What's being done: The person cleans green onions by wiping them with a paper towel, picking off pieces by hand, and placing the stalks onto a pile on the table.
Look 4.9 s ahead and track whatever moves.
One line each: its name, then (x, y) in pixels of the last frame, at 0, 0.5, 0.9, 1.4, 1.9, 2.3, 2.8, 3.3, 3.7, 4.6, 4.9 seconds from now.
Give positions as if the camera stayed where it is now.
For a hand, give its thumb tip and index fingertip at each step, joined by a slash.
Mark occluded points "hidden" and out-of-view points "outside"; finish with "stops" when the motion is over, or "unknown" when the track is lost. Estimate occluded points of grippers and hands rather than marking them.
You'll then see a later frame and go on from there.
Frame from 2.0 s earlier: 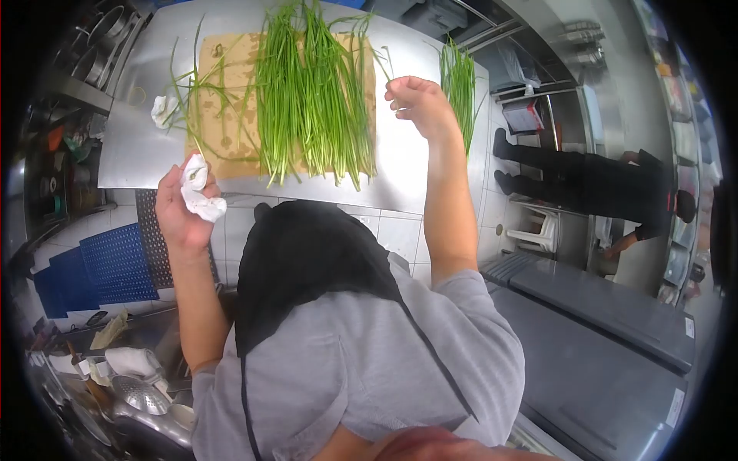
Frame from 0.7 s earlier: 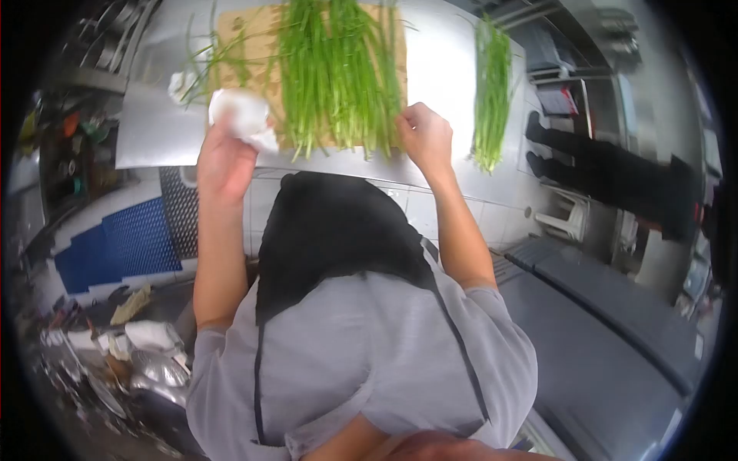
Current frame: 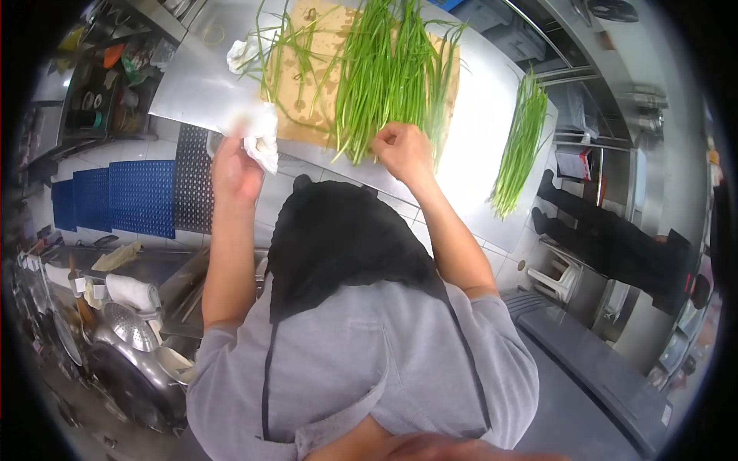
crumpled white paper towel: (258, 134) (288, 114) (287, 114) (309, 117) (362, 137) (308, 145) (319, 117) (371, 121) (346, 99) (346, 87) (339, 82)
green onion stalk: hidden hidden (397, 96) (418, 96) (391, 91) (315, 85) (326, 71) (391, 38) (466, 42) (336, 40) (369, 55)
left hand: (240, 123)/(248, 110) (269, 102)/(282, 90) (270, 102)/(282, 90) (298, 105)/(307, 90) (367, 123)/(387, 109) (306, 131)/(332, 103) (308, 99)/(326, 82) (372, 110)/(389, 97) (348, 86)/(364, 78) (331, 89)/(351, 72) (319, 90)/(341, 68)
right hand: (377, 141)/(382, 145) (373, 127)/(379, 131) (400, 129)/(400, 126) (419, 132)/(420, 125) (400, 134)/(397, 130) (346, 56)/(352, 46) (362, 108)/(359, 110) (412, 80)/(400, 81) (455, 67)/(447, 62) (367, 110)/(366, 102) (380, 108)/(376, 106)

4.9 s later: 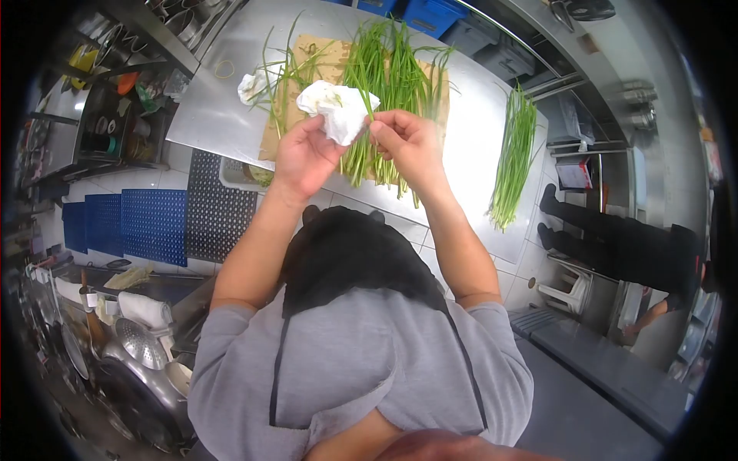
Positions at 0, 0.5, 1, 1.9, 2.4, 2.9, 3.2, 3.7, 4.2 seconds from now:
crumpled white paper towel: (338, 108) (349, 123) (303, 73) (257, 97) (256, 117) (255, 126) (265, 118) (277, 113) (334, 116)
green onion stalk: (362, 83) (326, 85) (352, 114) (518, 156) hidden hidden hidden hidden hidden
green onion stalk: hidden hidden hidden hidden hidden hidden (347, 113) (413, 132) (422, 109)
left hand: (321, 116)/(339, 96) (349, 120)/(354, 111) (295, 69)/(299, 56) (239, 90)/(250, 78) (240, 113)/(254, 96) (239, 122)/(253, 107) (249, 113)/(263, 99) (263, 107)/(275, 93) (318, 115)/(337, 96)
right hand: (374, 129)/(371, 128) (365, 155)/(368, 155) (439, 194)/(438, 190) (513, 198)/(519, 197) (338, 161)/(347, 160) (345, 162)/(354, 164) (342, 161)/(354, 169) (427, 168)/(421, 170) (422, 159)/(420, 154)

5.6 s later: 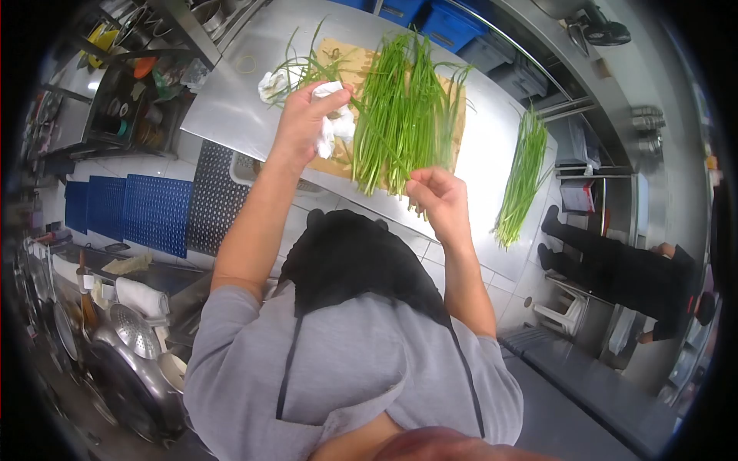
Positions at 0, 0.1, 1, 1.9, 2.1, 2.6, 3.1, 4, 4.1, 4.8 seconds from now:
crumpled white paper towel: (334, 119) (337, 119) (371, 136) (337, 107) (355, 116) (339, 135) (344, 135) (372, 140) (373, 141) (386, 132)
green onion stalk: (367, 124) (368, 121) (376, 95) (385, 124) (389, 123) (393, 126) (415, 107) (371, 109) (369, 107) (353, 94)
left hand: (347, 92)/(350, 88) (349, 91)/(351, 88) (393, 123)/(391, 115) (346, 82)/(356, 78) (362, 90)/(376, 85) (344, 107)/(351, 107) (332, 110)/(348, 102) (366, 143)/(377, 134) (369, 144)/(380, 138) (376, 126)/(387, 122)
right hand: (411, 182)/(410, 183) (407, 178)/(406, 179) (409, 129)/(408, 132) (421, 172)/(418, 165) (415, 172)/(411, 163) (414, 169)/(407, 161) (418, 155)/(414, 143) (383, 159)/(376, 149) (387, 161)/(382, 150) (392, 168)/(398, 163)

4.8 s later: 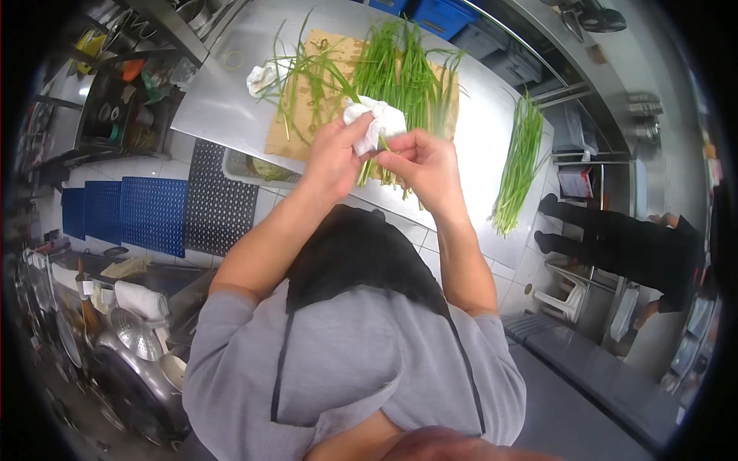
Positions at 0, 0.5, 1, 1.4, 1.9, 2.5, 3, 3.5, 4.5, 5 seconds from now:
crumpled white paper towel: (376, 121) (333, 66) (250, 62) (296, 77) (344, 98) (364, 106) (322, 59) (233, 61) (290, 86) (272, 105)
green onion stalk: (340, 83) (388, 125) (492, 130) (457, 40) (348, 67) (340, 68) (388, 127) (591, 178) (563, 154) (500, 135)
left hand: (365, 115)/(377, 110) (316, 56)/(328, 51) (235, 58)/(241, 54) (306, 78)/(302, 64) (332, 101)/(346, 86) (354, 101)/(359, 94) (309, 58)/(313, 51) (225, 63)/(234, 53) (277, 86)/(295, 71) (256, 96)/(268, 86)
right hand: (383, 157)/(389, 151) (451, 204)/(456, 195) (531, 194)/(528, 187) (431, 103)/(432, 97) (358, 120)/(364, 115) (374, 153)/(378, 143) (462, 208)/(463, 200) (590, 222)/(592, 214) (553, 196)/(555, 192) (432, 168)/(433, 162)

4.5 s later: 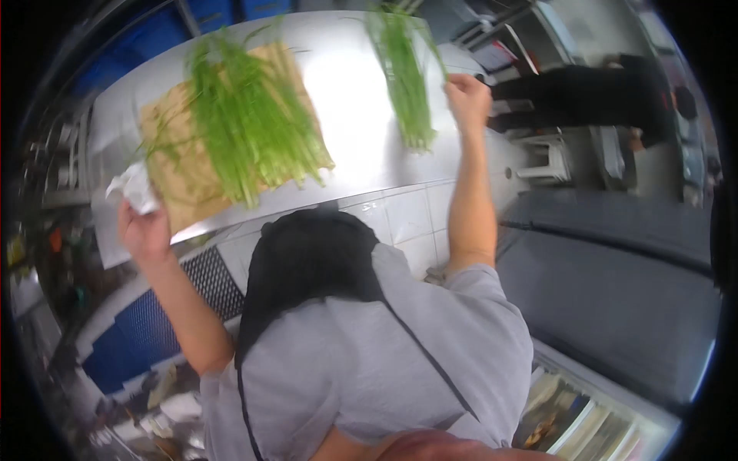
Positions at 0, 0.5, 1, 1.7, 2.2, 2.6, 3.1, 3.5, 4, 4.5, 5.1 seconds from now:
crumpled white paper towel: (135, 188) (137, 211) (133, 228) (154, 189) (184, 182) (194, 190) (165, 206) (172, 192) (186, 187) (191, 189) (151, 163)
green onion stalk: (424, 37) (315, 76) stops
green onion stalk with two leaves: hidden hidden (200, 152) (182, 126) (164, 164) (171, 167) (137, 192) (144, 177) (160, 167) (166, 167) (189, 174)
left hand: (126, 198)/(129, 174) (121, 217)/(125, 198) (116, 240)/(119, 218) (143, 202)/(144, 186) (170, 194)/(176, 172) (196, 189)/(187, 177) (164, 208)/(154, 196) (168, 191)/(163, 179) (187, 182)/(180, 172) (200, 191)/(194, 177) (148, 164)/(142, 155)
right hand: (449, 85)/(450, 79) (291, 153)/(290, 145) (219, 192)/(231, 188) (237, 144)/(235, 143) (209, 177)/(208, 175) (224, 193)/(223, 189) (170, 174)/(165, 163) (214, 206)/(211, 193) (211, 181)/(211, 178) (217, 184)/(217, 183) (262, 185)/(264, 182)

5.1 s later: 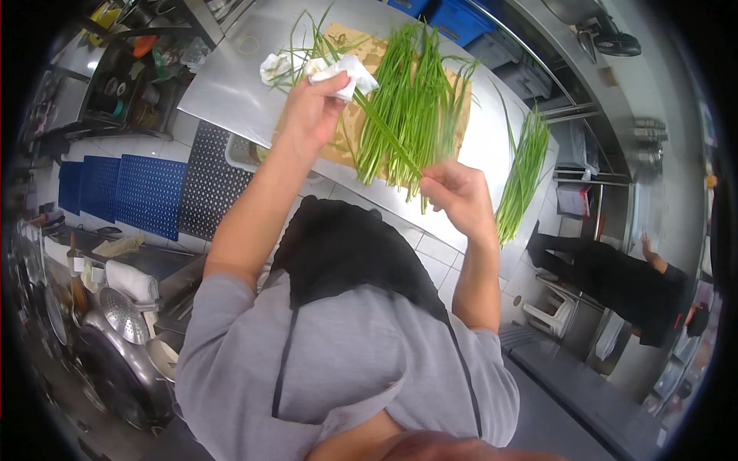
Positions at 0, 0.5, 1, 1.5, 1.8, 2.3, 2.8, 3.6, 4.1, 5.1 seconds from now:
crumpled white paper towel: (344, 76) (267, 30) (303, 74) (324, 99) (340, 106) (350, 114) (347, 95) (300, 38) (287, 39) (328, 88)
green onion stalk with two leaves: (375, 119) (466, 161) (545, 1) (331, 80) (336, 86) (347, 83) (358, 113) (444, 123) (624, 150) (536, 182)
left hand: (345, 75)/(340, 62) (270, 30)/(264, 26) (306, 78)/(305, 63) (337, 108)/(338, 95) (345, 118)/(348, 103) (361, 119)/(356, 110) (348, 89)/(343, 84) (303, 32)/(299, 31) (283, 30)/(283, 28) (328, 81)/(331, 71)
right hand: (424, 182)/(424, 181) (504, 198)/(501, 195) (561, 23)/(549, 13) (355, 105)/(357, 105) (364, 113)/(369, 111) (368, 136)/(369, 133) (402, 159)/(400, 152) (529, 203)/(526, 192) (644, 182)/(641, 173) (530, 219)/(533, 215)

